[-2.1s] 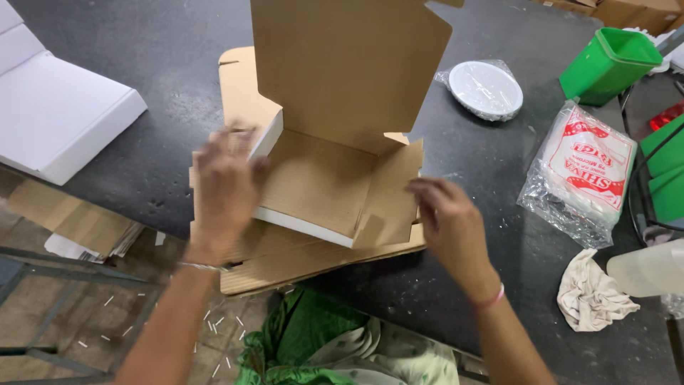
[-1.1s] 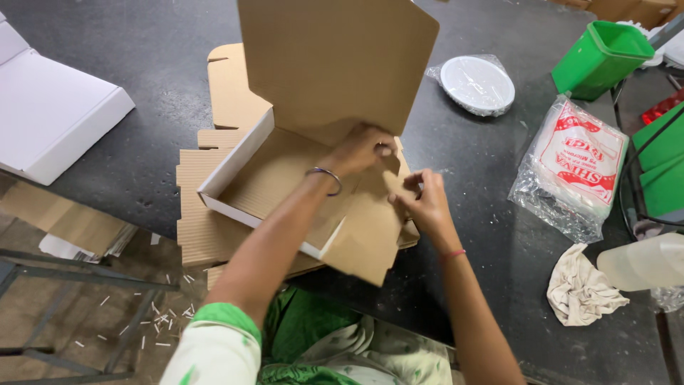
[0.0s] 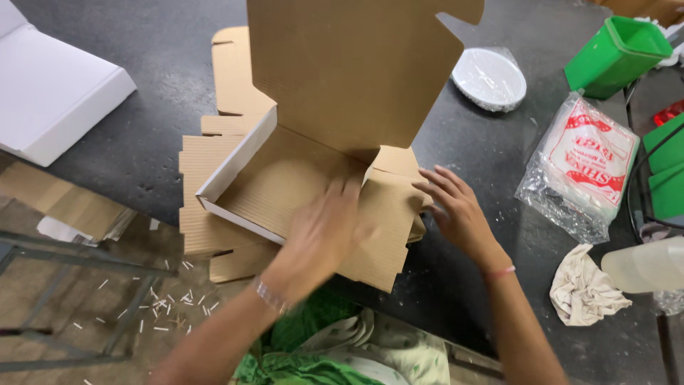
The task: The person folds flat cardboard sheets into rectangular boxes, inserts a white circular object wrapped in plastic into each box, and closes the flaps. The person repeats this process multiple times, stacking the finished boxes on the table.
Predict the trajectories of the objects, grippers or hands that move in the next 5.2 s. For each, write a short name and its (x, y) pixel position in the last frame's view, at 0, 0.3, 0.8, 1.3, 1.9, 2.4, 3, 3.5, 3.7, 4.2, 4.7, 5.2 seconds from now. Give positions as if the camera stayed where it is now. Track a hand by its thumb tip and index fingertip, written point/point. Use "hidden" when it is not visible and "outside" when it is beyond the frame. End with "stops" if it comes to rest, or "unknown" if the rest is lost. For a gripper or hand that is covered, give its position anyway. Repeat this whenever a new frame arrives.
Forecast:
white cardboard box with brown interior: (315, 171) (324, 157) (316, 150) (313, 151) (317, 138) (313, 138) (316, 136) (323, 135) (321, 131) stops
left hand: (369, 227)/(351, 203) (292, 221)/(296, 213) (346, 266)/(296, 203) (335, 255)/(309, 198) (306, 196)/(303, 178) (307, 188)/(306, 173) (314, 192)/(319, 161) (320, 196)/(316, 163) (321, 198)/(316, 161) (320, 202)/(320, 164) (328, 198)/(324, 165) (358, 183)/(356, 150)
right hand: (432, 206)/(418, 187) (403, 219)/(390, 209) (405, 224)/(371, 171) (413, 205)/(365, 165) (393, 158)/(358, 149) (374, 156)/(346, 145) (382, 151)/(363, 125) (413, 192)/(409, 185) (401, 177)/(397, 165) (380, 173)/(377, 169) stops

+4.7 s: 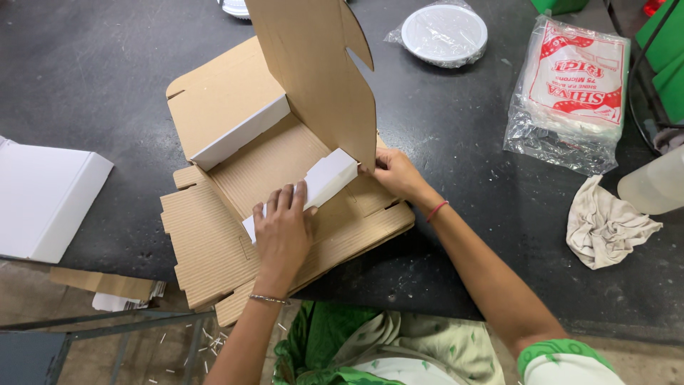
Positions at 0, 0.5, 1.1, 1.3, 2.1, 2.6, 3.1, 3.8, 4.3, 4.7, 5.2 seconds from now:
white cardboard box with brown interior: (283, 152) (284, 152) (291, 157) (291, 159) (291, 163) (290, 165) (315, 194) (312, 182) (293, 159) (302, 164) (303, 156)
white disc wrapped in plastic: (444, 34) (444, 34) (444, 34) (444, 34) (444, 34) (444, 34) (441, 28) (521, 48) (323, 185) (312, 201) (312, 201)
left hand: (313, 210)/(298, 181) (340, 185)/(327, 154) (343, 183)/(339, 172) (345, 183)/(341, 177) (299, 222)/(283, 226) (302, 219)/(294, 219) (356, 283)/(333, 219) (320, 265)/(327, 250) (275, 257)/(263, 237) (192, 158)/(131, 140) (210, 104)/(188, 102)
right hand: (360, 169)/(357, 164) (361, 169)/(357, 162) (362, 169)/(362, 165) (363, 168)/(362, 164) (374, 173)/(371, 172) (369, 161)/(365, 154) (439, 63)/(441, 42) (581, 29)/(577, 31) (377, 160)/(369, 141) (389, 98)/(389, 90) (337, 71)/(336, 40)

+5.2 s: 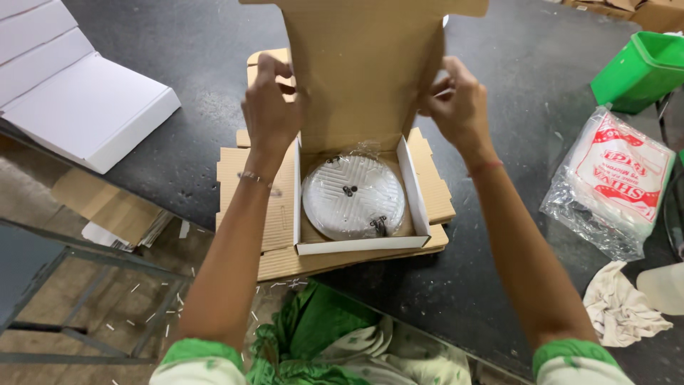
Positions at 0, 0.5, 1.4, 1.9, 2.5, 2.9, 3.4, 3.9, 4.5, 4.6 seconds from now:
white cardboard box with brown interior: (358, 155) (358, 200) (360, 191) (347, 126) (346, 119) (350, 114) (348, 115) (350, 122) stops
left hand: (300, 82)/(283, 74) (287, 213)/(300, 199) (303, 242)/(281, 179) (288, 90)/(266, 67) (273, 35)/(267, 48) (280, 35)/(275, 46) (280, 49)/(276, 48) (285, 92)/(277, 93) (242, 129)/(237, 128) (221, 131)/(217, 132)
right hand: (420, 92)/(429, 66) (441, 208)/(427, 187) (437, 230)/(430, 177) (432, 79)/(436, 62) (437, 58)/(433, 53) (437, 58)/(432, 51) (441, 68)/(436, 47) (419, 120)/(428, 98) (404, 172)/(418, 158) (395, 179)/(409, 167)

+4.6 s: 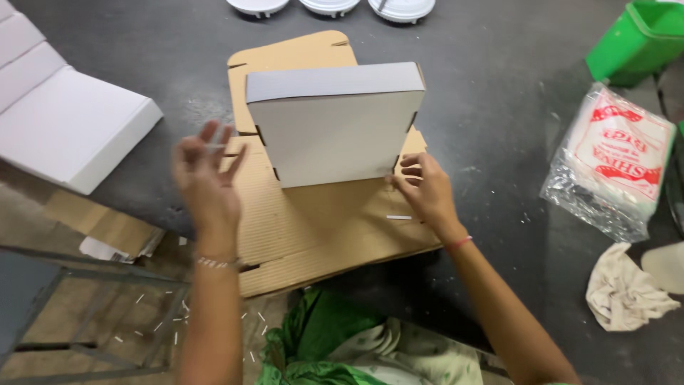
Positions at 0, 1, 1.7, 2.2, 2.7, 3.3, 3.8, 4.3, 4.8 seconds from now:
white cardboard box with brown interior: (336, 126) (336, 126) (336, 126) (336, 126) (340, 126) (321, 209) (72, 121) (54, 111) (49, 104)
small white cardboard scrap: (399, 217) (399, 217) (378, 214) hidden hidden hidden hidden hidden hidden
left hand: (205, 144)/(201, 145) (93, 302)/(9, 303) unknown
right hand: (391, 176)/(405, 163) (316, 257)/(346, 207) (386, 227)/(380, 211) (287, 340)/(260, 328) (468, 89)/(406, 88) (442, 156)/(416, 166) (429, 164)/(412, 175) (415, 173)/(401, 185) (406, 179)/(392, 189)

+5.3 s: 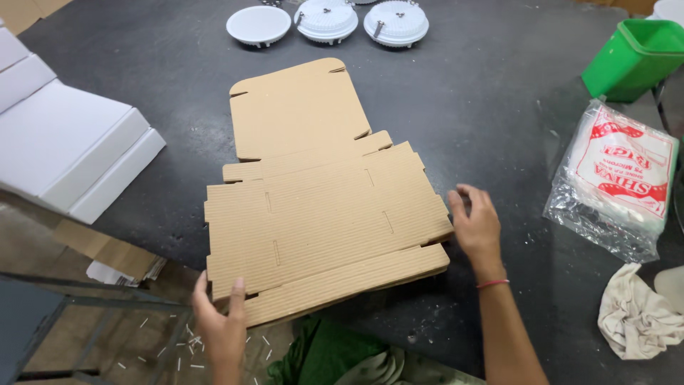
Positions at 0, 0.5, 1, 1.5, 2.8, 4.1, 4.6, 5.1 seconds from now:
stack of flat cardboard sheets: (318, 192) (276, 198) (241, 184) (245, 177) (237, 228) stops
foldable brown and white cardboard sheet: (318, 192) (284, 194) (240, 183) (238, 176) (329, 196) (331, 194) (338, 188) (331, 191)
left hand: (237, 277)/(200, 269) (167, 243)/(144, 232) (159, 239)/(131, 226) (172, 206)/(169, 204) (228, 263)/(207, 245) (280, 179)/(262, 178) (290, 179)/(274, 158) (319, 173)/(316, 170)
right hand: (449, 193)/(455, 186) (382, 234)/(388, 207) (312, 247)/(328, 219) (405, 235)/(394, 234) (442, 199)/(449, 185) (393, 157)/(382, 160) (384, 163)/(394, 148) (345, 178)/(346, 167)

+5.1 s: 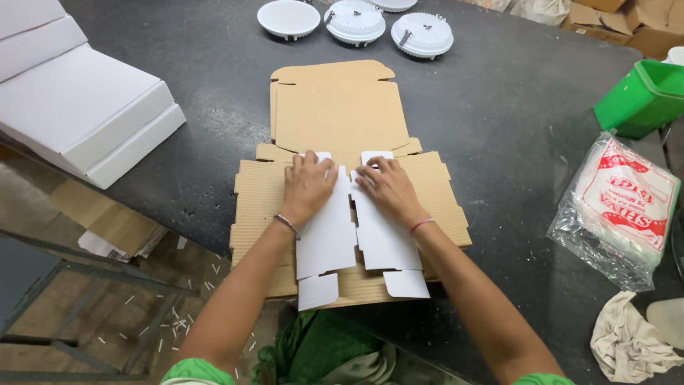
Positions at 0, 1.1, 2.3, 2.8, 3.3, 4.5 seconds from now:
foldable brown and white cardboard sheet: (344, 187) (352, 206) (355, 201) (357, 206) (367, 206) (398, 188)
left hand: (334, 169)/(331, 165) (337, 307)/(332, 274) (270, 149)/(300, 166) (292, 169)/(270, 164) (314, 189)/(287, 178) (388, 246)/(380, 214)
right hand: (359, 177)/(361, 166) (392, 325)/(401, 296) (390, 273)/(383, 266) (386, 278)/(373, 266) (356, 288)/(341, 279) (407, 248)/(409, 235)

